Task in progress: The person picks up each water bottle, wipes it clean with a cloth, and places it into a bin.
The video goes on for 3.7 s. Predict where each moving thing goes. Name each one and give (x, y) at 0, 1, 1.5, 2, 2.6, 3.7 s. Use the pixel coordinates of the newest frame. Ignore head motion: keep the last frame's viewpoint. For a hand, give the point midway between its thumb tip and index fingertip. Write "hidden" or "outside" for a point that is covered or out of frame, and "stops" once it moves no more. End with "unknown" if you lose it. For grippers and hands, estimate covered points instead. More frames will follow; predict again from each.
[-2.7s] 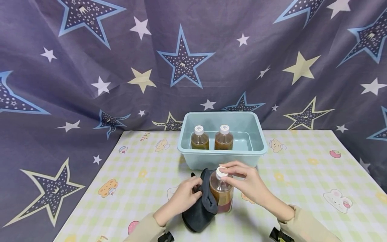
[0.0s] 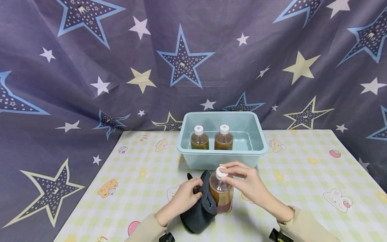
left hand: (197, 191) (197, 195) (191, 193) (187, 192) stops

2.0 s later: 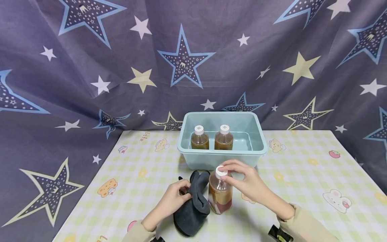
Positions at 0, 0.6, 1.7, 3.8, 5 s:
dark gray cloth: (193, 208) (194, 208) (194, 207) (201, 205) (200, 211)
left hand: (187, 192) (187, 192) (188, 191) (197, 188) (198, 194)

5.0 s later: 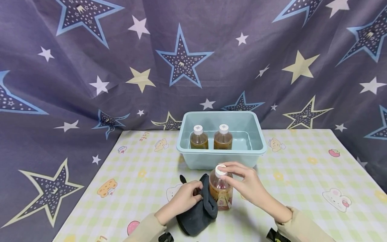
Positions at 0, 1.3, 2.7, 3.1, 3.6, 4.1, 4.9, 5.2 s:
dark gray cloth: (200, 211) (202, 201) (199, 211) (202, 204) (203, 199) (200, 207) (199, 211) (199, 211)
left hand: (197, 193) (196, 187) (198, 194) (196, 189) (196, 185) (197, 191) (197, 194) (197, 194)

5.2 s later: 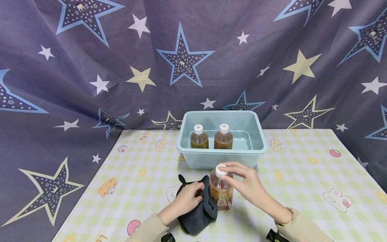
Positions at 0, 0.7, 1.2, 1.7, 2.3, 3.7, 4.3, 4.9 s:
dark gray cloth: (200, 211) (195, 208) (193, 206) (192, 206) (193, 206) (202, 201) (202, 204) (200, 210)
left hand: (198, 194) (191, 191) (188, 190) (186, 190) (187, 190) (196, 188) (197, 189) (197, 192)

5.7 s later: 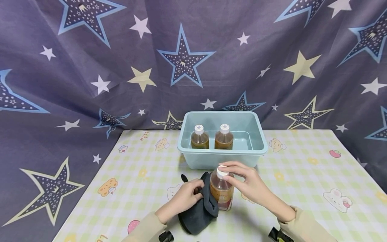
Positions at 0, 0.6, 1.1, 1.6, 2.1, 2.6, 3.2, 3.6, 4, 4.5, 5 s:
dark gray cloth: (200, 209) (201, 198) (202, 199) (200, 203) (199, 207) (199, 206) (202, 197) (201, 199) (200, 202) (198, 205) (198, 206)
left hand: (198, 192) (197, 183) (198, 184) (198, 187) (198, 191) (198, 190) (197, 182) (198, 184) (198, 187) (198, 189) (198, 191)

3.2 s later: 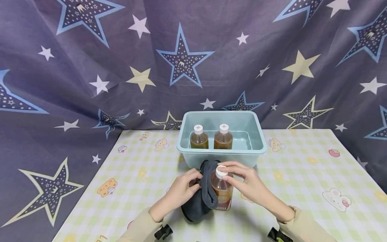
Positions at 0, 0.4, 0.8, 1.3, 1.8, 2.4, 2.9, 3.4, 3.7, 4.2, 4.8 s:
tea bottle with white cap: (223, 190) (222, 190) (222, 189) (221, 189) (221, 189) (222, 189) (229, 181) (241, 163) (247, 149) (253, 125) (249, 121)
dark gray cloth: (201, 197) (201, 199) (199, 202) (198, 205) (197, 206) (197, 206) (196, 207) (196, 208) stops
left hand: (197, 182) (197, 184) (197, 187) (197, 189) (198, 191) (196, 191) (195, 192) (195, 194) stops

